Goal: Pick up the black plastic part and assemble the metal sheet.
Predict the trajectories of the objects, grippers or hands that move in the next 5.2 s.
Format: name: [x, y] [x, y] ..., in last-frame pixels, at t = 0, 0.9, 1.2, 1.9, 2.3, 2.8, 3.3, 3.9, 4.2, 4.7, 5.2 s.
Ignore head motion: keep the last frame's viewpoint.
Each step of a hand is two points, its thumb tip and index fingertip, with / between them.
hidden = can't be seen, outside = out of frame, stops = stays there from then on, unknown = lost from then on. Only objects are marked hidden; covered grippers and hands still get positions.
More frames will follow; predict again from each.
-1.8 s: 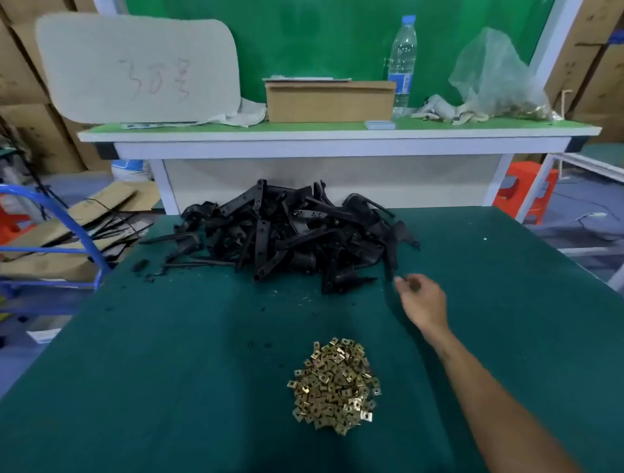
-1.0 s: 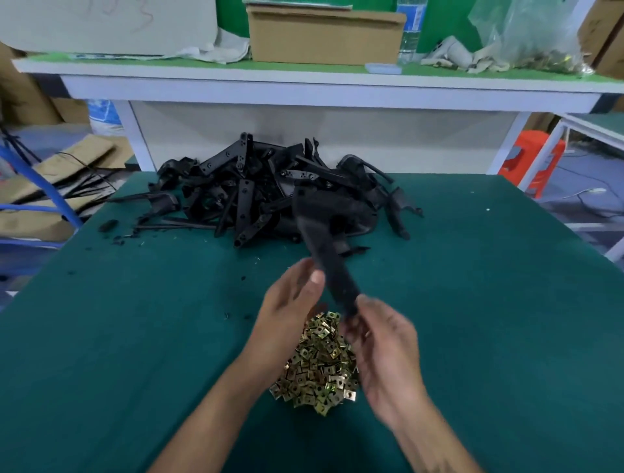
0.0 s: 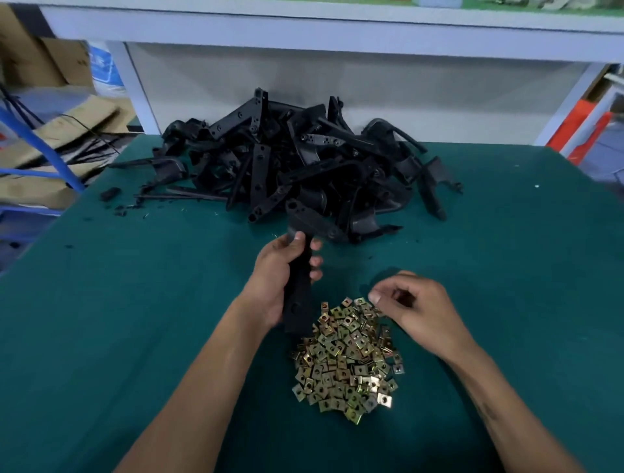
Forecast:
black plastic angled bracket: [299, 259] [309, 272] [307, 268] [311, 264] [309, 265] [310, 265] [310, 265] [314, 267] [313, 268] [309, 264] [305, 262]
small brass metal clip: hidden [379, 244] [370, 248] [367, 243] [359, 247] [356, 248] [358, 246] [361, 254] [361, 255] [355, 247] [347, 244]
left hand: [305, 237]/[308, 240] [324, 235]/[315, 259] [329, 236]/[315, 260] [332, 244]/[325, 257] [332, 246]/[324, 258] [334, 245]/[327, 258] [335, 246]/[327, 257] [341, 248]/[330, 261] [339, 249]/[330, 261] [338, 245]/[325, 258] [328, 244]/[321, 255]
right hand: [369, 298]/[370, 297] [378, 248]/[375, 244] [369, 259]/[370, 245] [372, 248]/[366, 235] [365, 250]/[362, 240] [358, 249]/[355, 249] [362, 242]/[361, 234] [360, 248]/[356, 239] [358, 249]/[353, 244] [357, 247]/[357, 242] [348, 250]/[355, 238]

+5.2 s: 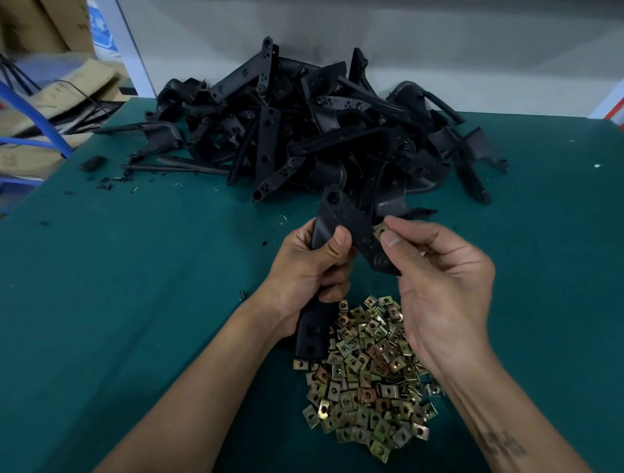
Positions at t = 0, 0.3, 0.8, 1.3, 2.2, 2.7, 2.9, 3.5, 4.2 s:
black plastic angled bracket: [323, 254] [319, 252] [318, 253] [321, 252] [307, 240] [323, 252] [336, 263] [341, 267] [342, 266]
small brass metal clip: [380, 231] [376, 230] [365, 237] [367, 232] [343, 211] [376, 244] [391, 268] [394, 272] [396, 272]
small brass metal clip: hidden hidden hidden hidden [409, 290] [392, 237] [399, 226] [396, 229] [402, 227]
left hand: [355, 230]/[344, 244] [354, 226]/[341, 244] [350, 226]/[338, 243] [347, 224]/[342, 237] [312, 204]/[318, 219] [346, 225]/[348, 238] [365, 243]/[369, 249] [369, 249]/[375, 254] [372, 247]/[372, 257]
right hand: [380, 239]/[392, 223] [362, 254]/[378, 221] [356, 254]/[368, 227] [362, 244]/[370, 226] [403, 293]/[406, 289] [392, 250]/[398, 230] [399, 240]/[401, 220] [403, 246]/[405, 230] [407, 240]/[413, 207]

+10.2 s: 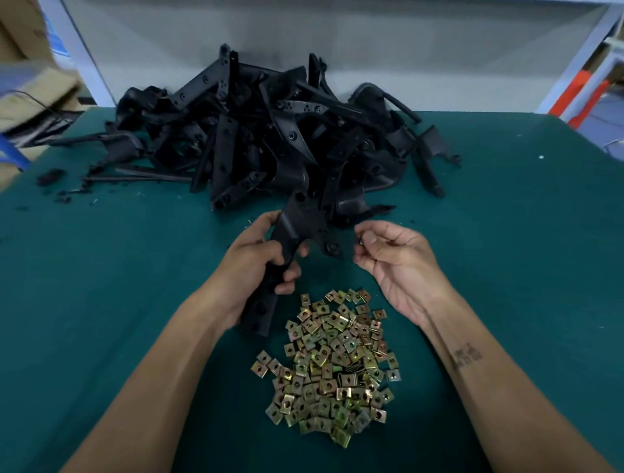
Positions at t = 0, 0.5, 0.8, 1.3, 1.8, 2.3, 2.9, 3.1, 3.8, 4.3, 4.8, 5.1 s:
black plastic angled bracket: [284, 249] [286, 258] [287, 257] [286, 255] [287, 255] [287, 255] [288, 256] [289, 256] [279, 252] [283, 256] [291, 262] [292, 263]
small brass metal clip: [362, 241] [352, 240] [343, 240] [342, 239] [344, 241] [339, 241] [342, 242] [341, 246] [327, 237] [331, 247] [337, 260] [339, 262]
small brass metal clip: hidden hidden hidden hidden hidden hidden hidden hidden hidden [354, 297] [348, 232] [348, 229]
left hand: [283, 258]/[300, 225] [301, 234]/[308, 243] [304, 235]/[313, 241] [309, 234]/[308, 243] [312, 238]/[308, 238] [313, 239]/[309, 238] [316, 242]/[313, 244] [317, 242]/[314, 242] [308, 231]/[299, 240] [310, 232]/[308, 241] [317, 243]/[318, 247] [319, 246]/[319, 251]
right hand: [362, 240]/[355, 230] [354, 237]/[346, 226] [345, 246]/[338, 230] [347, 246]/[349, 231] [342, 250]/[342, 234] [344, 238]/[339, 247] [342, 240]/[339, 238] [340, 243]/[339, 244] [359, 267]/[346, 261] [352, 306]/[352, 301] [351, 239]/[348, 230] [351, 231]/[350, 220]

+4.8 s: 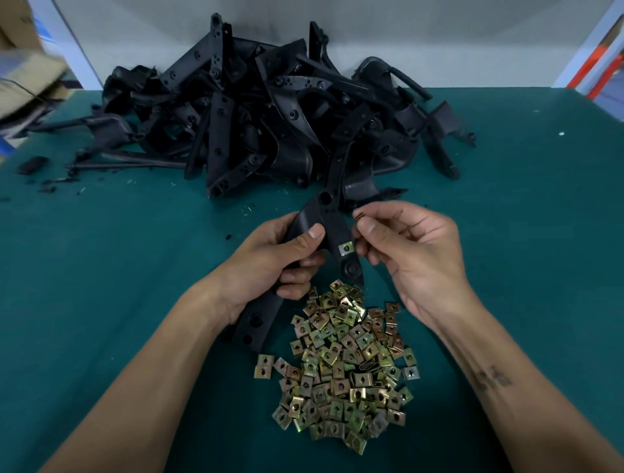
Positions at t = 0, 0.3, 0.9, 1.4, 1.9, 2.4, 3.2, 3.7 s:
small brass metal clip: [359, 217] [359, 215] [347, 205] [342, 207] [343, 205] [338, 202] [356, 202] [350, 207]
right hand: [362, 226]/[359, 215] [362, 217]/[361, 204] [353, 216]/[361, 211] [346, 215]/[353, 207] [346, 213]/[354, 203] [346, 206]/[344, 201] [353, 210]/[357, 200] [350, 213]/[358, 209]

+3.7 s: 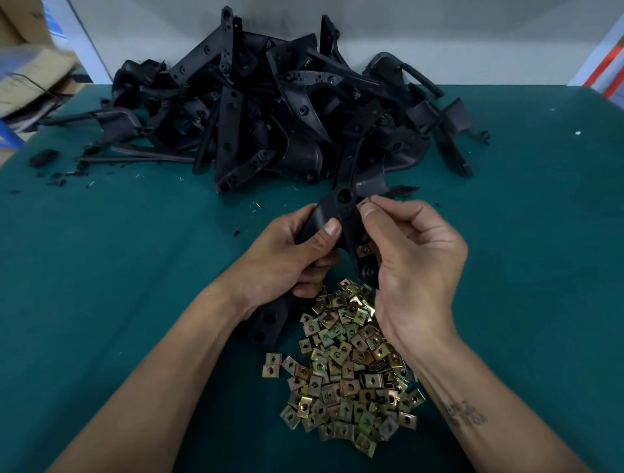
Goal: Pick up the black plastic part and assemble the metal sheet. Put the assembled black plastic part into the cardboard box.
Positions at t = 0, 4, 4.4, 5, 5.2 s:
black plastic angled bracket: [370, 181] [375, 175] [393, 173] [325, 249] [296, 247]
left hand: [339, 224]/[339, 234] [353, 274]/[365, 298] [277, 224]/[300, 226] [338, 225]/[359, 222] [318, 225]/[318, 211]
right hand: [362, 210]/[371, 207] [362, 169]/[380, 165] [387, 155]/[399, 169] [348, 260]/[322, 247] [382, 247]/[349, 238]

